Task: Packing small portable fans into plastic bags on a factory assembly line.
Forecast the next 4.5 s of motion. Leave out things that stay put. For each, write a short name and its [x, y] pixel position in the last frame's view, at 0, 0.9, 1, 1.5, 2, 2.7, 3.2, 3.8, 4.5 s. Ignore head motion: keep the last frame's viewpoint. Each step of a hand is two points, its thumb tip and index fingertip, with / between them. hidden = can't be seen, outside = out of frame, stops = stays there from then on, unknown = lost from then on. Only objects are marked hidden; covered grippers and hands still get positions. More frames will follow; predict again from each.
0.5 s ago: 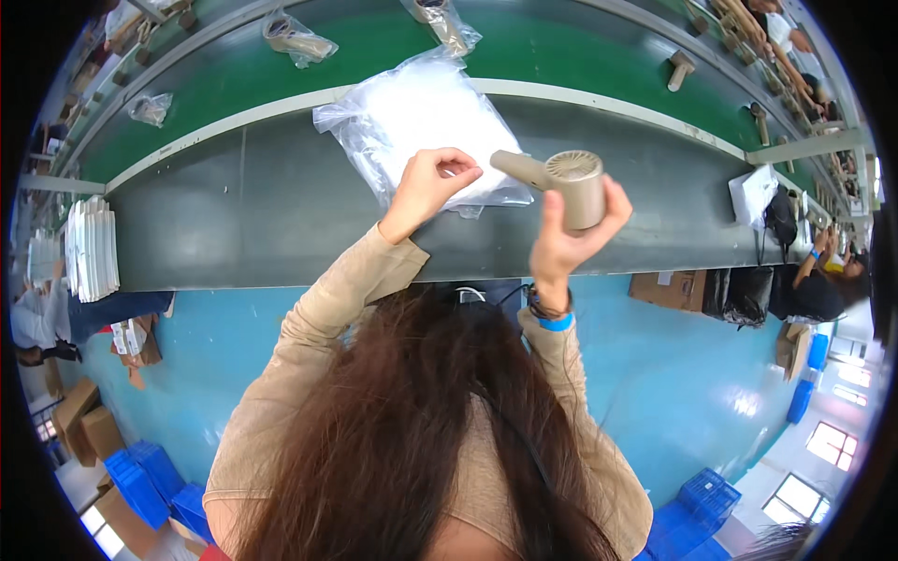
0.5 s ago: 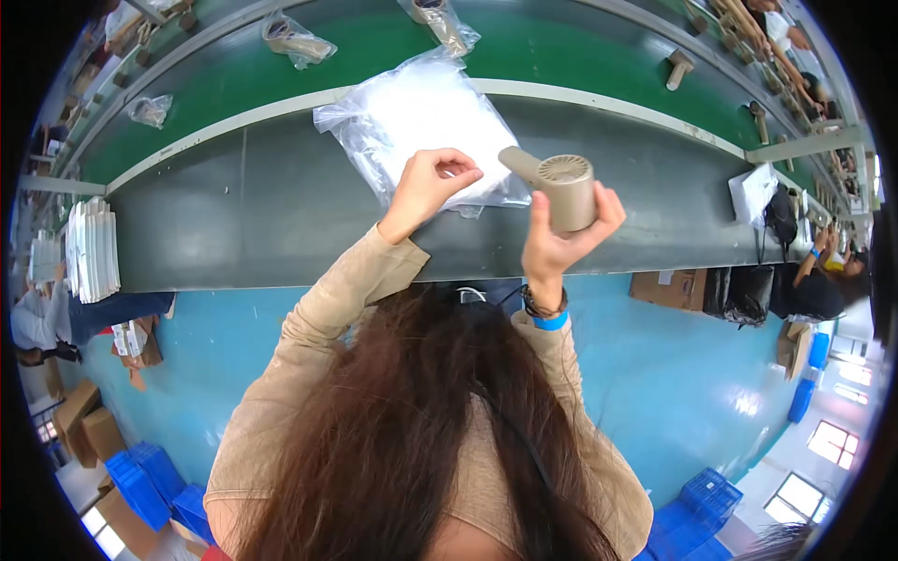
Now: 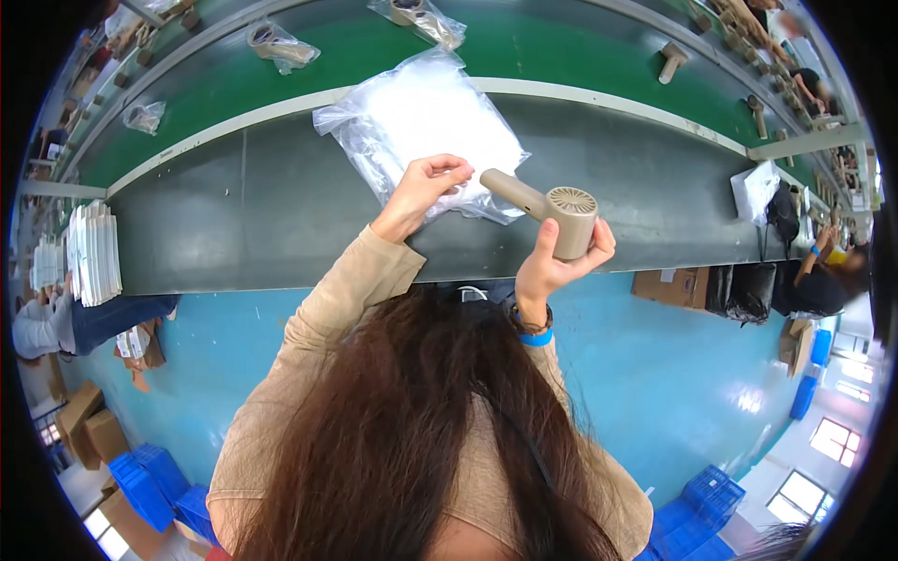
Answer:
beige handheld fan: [554, 213] [476, 172] [476, 163] [480, 121] [472, 131] [469, 123] [472, 132] [485, 7] [494, 27]
clear plastic bag: [477, 196] [467, 189] [468, 183] [478, 136] [474, 139] [471, 137] [470, 138] [494, 16] [500, 30]
left hand: [470, 173]/[472, 171] [467, 131]/[473, 129] [465, 128]/[470, 125] [441, 67]/[438, 67] [449, 56]/[451, 61] [444, 66]/[446, 69] [442, 67]/[445, 69] [498, 187]/[498, 171] [444, 165]/[449, 136]
right hand: [554, 223]/[597, 219] [456, 182]/[493, 142] [454, 175]/[485, 130] [472, 125]/[489, 86] [477, 85]/[477, 83] [491, 115]/[488, 100] [499, 95]/[500, 88] outside [526, 188]/[532, 182]

